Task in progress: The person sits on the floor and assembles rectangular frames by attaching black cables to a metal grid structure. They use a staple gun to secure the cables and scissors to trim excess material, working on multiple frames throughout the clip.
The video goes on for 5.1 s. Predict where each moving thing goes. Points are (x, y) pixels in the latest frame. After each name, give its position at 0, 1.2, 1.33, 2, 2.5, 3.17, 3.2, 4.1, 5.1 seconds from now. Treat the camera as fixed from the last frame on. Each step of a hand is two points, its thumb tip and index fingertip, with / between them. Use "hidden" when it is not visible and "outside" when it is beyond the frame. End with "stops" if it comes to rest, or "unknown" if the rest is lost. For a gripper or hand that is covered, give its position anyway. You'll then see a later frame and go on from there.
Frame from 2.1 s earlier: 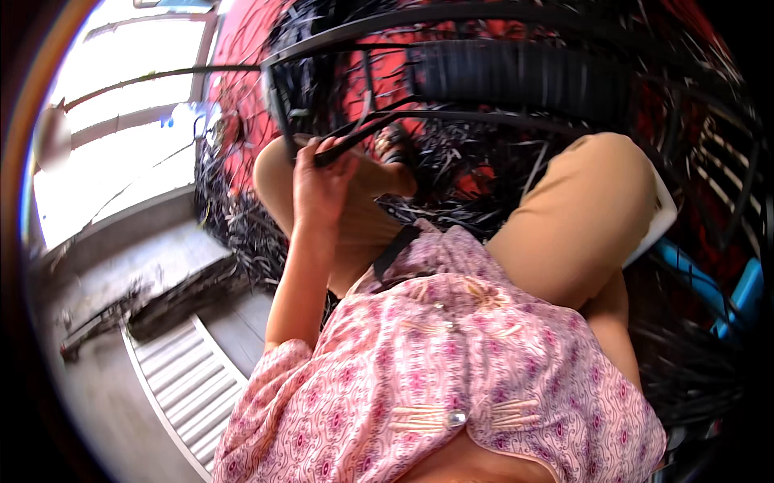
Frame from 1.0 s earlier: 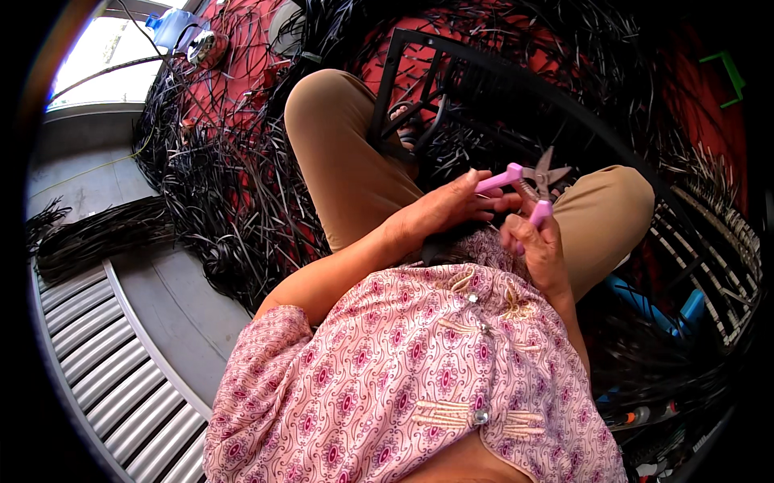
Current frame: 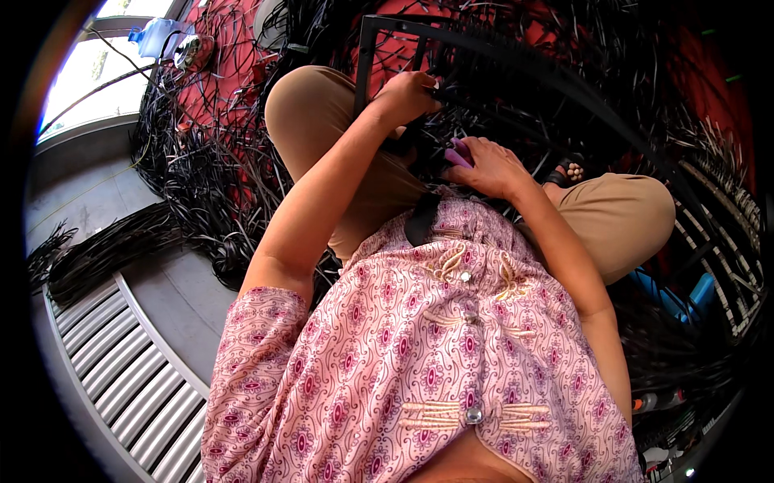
black metal frame with woven panel: (508, 91) (508, 91) (508, 91) (508, 91) (521, 89) (572, 113) (577, 111) (593, 81) (585, 70)
pink-handled scissors: (458, 152) (460, 150) (495, 162) (545, 193) (609, 212) (557, 193) (558, 192) (653, 256) (627, 244)
short black rattan strip: hidden (449, 103) (451, 129) (488, 202) (544, 207) (519, 206) (523, 205) hidden hidden
left hand: (439, 105)/(431, 83) (450, 95)/(457, 93) (436, 144)/(444, 156) (475, 207)/(472, 203) (398, 154)/(395, 126) (406, 149)/(409, 126) (406, 150)/(409, 126) (426, 11)/outside outside
right hand: (449, 175)/(464, 145) (451, 173)/(469, 156) (485, 188)/(484, 166) (550, 241)/(504, 185) (619, 258)/(578, 182) (594, 234)/(554, 181) (593, 231)/(555, 179) (683, 293)/(668, 239) (622, 222)/(613, 217)

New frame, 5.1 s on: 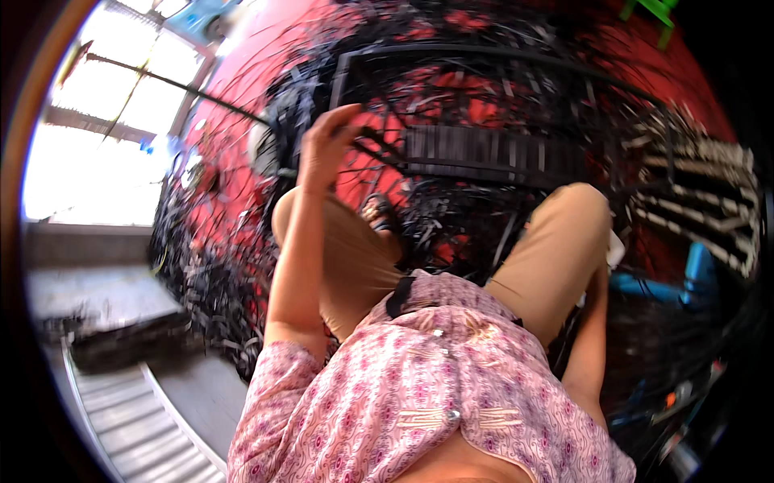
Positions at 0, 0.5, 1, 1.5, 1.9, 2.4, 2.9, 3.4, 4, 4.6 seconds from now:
black metal frame with woven panel: (490, 135) (516, 136) (517, 132) (510, 133) (502, 133) (449, 144) (429, 142) (396, 142) (375, 127) (378, 124)
pink-handled scissors: (607, 260) (596, 261) (589, 260) (589, 260) (589, 260) hidden hidden hidden hidden hidden
left hand: (359, 129)/(355, 110) (339, 104)/(339, 112) (337, 107)/(338, 111) (338, 112)/(338, 111) (340, 116)/(341, 112) (346, 104)/(350, 106) (316, 108)/(350, 101) (243, 185)/(250, 181) (300, 175)/(299, 176) (300, 159)/(298, 159)
right hand: (600, 243)/(592, 243) (599, 257)/(587, 260) (725, 316)/(729, 317) (730, 312)/(733, 316) (745, 299)/(743, 298) (718, 182)/(732, 175) (379, 105)/(396, 86) (336, 129)/(366, 120) (337, 130)/(355, 112) (336, 141)/(360, 114)

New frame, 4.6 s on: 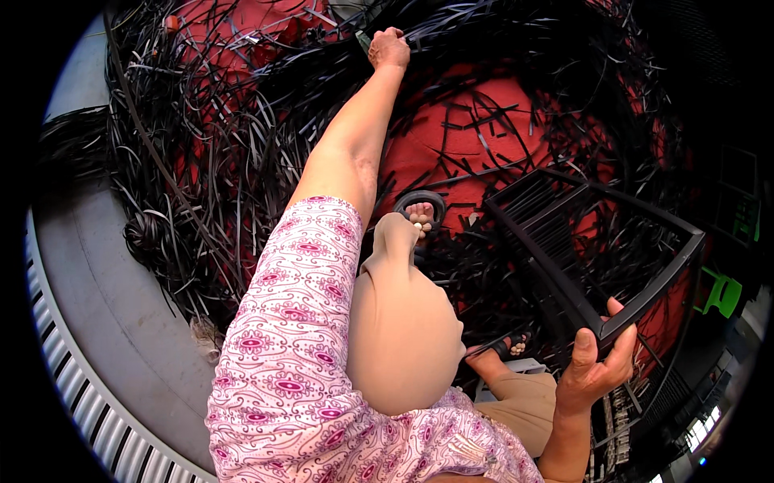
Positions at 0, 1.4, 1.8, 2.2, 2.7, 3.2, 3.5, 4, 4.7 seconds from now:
black metal frame with woven panel: (587, 266) (603, 297) (608, 386) (582, 438) (581, 439) (555, 437) (545, 445) (545, 468) (550, 410)
long black rattan strip: (409, 39) (347, 238) (356, 269) outside (497, 445) (513, 466) (546, 458) (560, 422) hidden
left hand: (407, 39)/(404, 36) (338, 241)/(332, 243) (290, 277)/(297, 280) outside (449, 453)/(455, 449) (483, 471)/(492, 462) (524, 463)/(529, 456) (526, 430)/(535, 424) (520, 380)/(547, 364)
right hand: (578, 328)/(614, 304) (544, 330)/(575, 338) (519, 348)/(550, 361) (502, 408)/(546, 391) (569, 422)/(565, 392) (438, 445)/(460, 433) (426, 460)/(443, 446) (433, 469)/(453, 451) (532, 421)/(535, 416)

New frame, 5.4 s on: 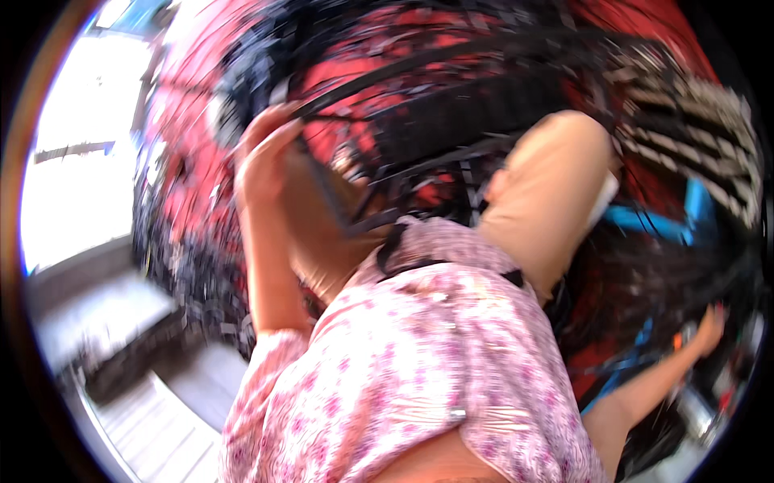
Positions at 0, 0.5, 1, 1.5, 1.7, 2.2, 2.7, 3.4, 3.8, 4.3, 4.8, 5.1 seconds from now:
black metal frame with woven panel: (453, 115) (419, 138) (408, 143) (361, 175) (360, 174) (358, 182) (365, 174) (369, 169) (371, 168) (370, 179) (429, 126) (459, 139)
gray pneumatic staple gun: (692, 332) (716, 328) (706, 282) (293, 193) (283, 197) (278, 212) (266, 228) (248, 245) (241, 251) (236, 256) (713, 312) (724, 306)
long black rattan strip: hidden (295, 116) (294, 110) (295, 110) (297, 106) (295, 112) (297, 103) (302, 105) (305, 103) (300, 108) hidden hidden
left hand: (290, 128)/(291, 111) (308, 142)/(302, 127) (309, 134)/(302, 117) (314, 135)/(308, 120) (314, 133)/(308, 117) (314, 139)/(308, 124) (312, 124)/(314, 114) (313, 127)/(317, 112) (318, 127)/(320, 112) (314, 129)/(314, 118) (287, 121)/(290, 106) (314, 110)/(320, 103)
right hand: (711, 303)/(723, 303) (721, 312)/(719, 323) (723, 285)/(716, 237) (369, 218)/(377, 165) (363, 220)/(372, 165) (357, 225)/(368, 213) (358, 229)/(367, 197) (353, 237)/(363, 208) (347, 233)/(360, 216) (348, 232)/(361, 202) (691, 312)/(737, 229) (728, 287)/(750, 284)

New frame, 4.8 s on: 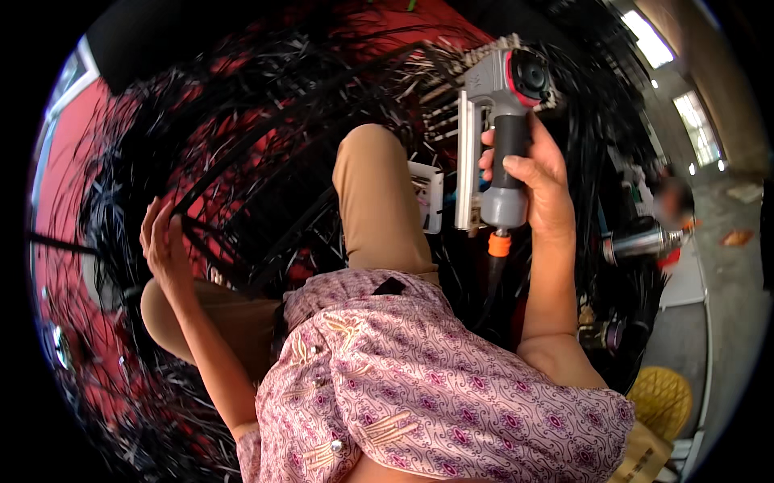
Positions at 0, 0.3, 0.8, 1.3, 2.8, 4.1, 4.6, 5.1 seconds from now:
black metal frame with woven panel: (278, 181) (304, 184) (286, 184) (271, 181) (328, 98) (320, 100) (281, 94) (256, 117)
gray pneumatic staple gun: (502, 127) (580, 173) (571, 173) (553, 191) stops
long black rattan strip: hidden hidden hidden hidden (264, 88) (241, 175) (239, 210) (248, 232)
left hand: (171, 219)/(170, 206) (189, 206)/(191, 200) (176, 216)/(183, 208) (171, 206)/(183, 198) (243, 118)/(246, 117) (241, 175)/(242, 170) (241, 211)/(247, 212) (246, 231)/(252, 232)
right hand: (512, 158)/(512, 102) (574, 162)/(593, 145) (563, 175)/(580, 173) (276, 293)/(228, 268) (529, 55)/(514, 32) (483, 8)/outside (343, 5)/outside (265, 58)/(257, 28)

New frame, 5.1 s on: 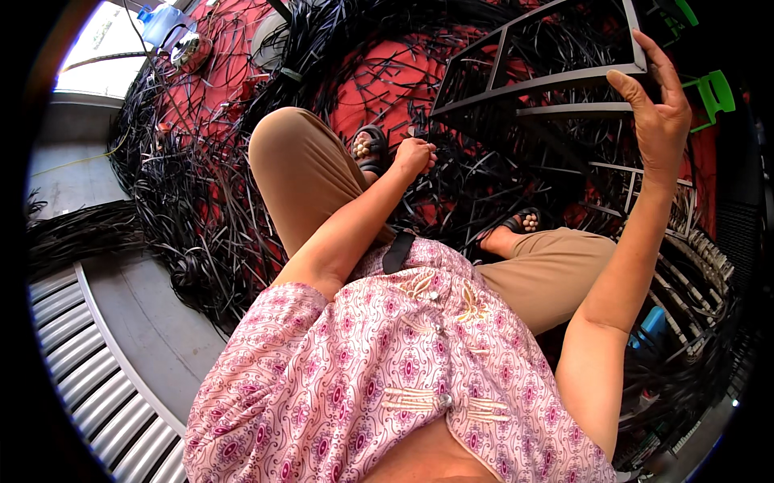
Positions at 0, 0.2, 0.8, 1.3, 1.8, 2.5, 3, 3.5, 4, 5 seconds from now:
black metal frame with woven panel: (556, 103) (554, 101) (561, 101) (540, 109) (554, 141) (563, 155) (567, 138) (563, 142) (563, 133) (566, 131)
long black rattan strip: (432, 145) (433, 149) (424, 150) (434, 153) (433, 153) (457, 96) (462, 71) (485, 67) (489, 59) (474, 42)
left hand: (431, 144)/(435, 149) (430, 148)/(432, 151) (415, 146)/(427, 154) (425, 148)/(431, 156) (428, 149)/(432, 162) (454, 89)/(457, 110) (480, 34)/(456, 51) (479, 63)/(486, 49) (493, 61)/(476, 78) (469, 44)/(490, 71)
right hand: (617, 72)/(632, 38) (616, 70)/(633, 37) (631, 66)/(645, 34) (551, 68)/(566, 30) (449, 100)/(459, 52) (449, 105)/(448, 96) (446, 100)/(451, 95) (479, 81)/(455, 81) (480, 70)/(455, 78) (489, 33)/(469, 39)

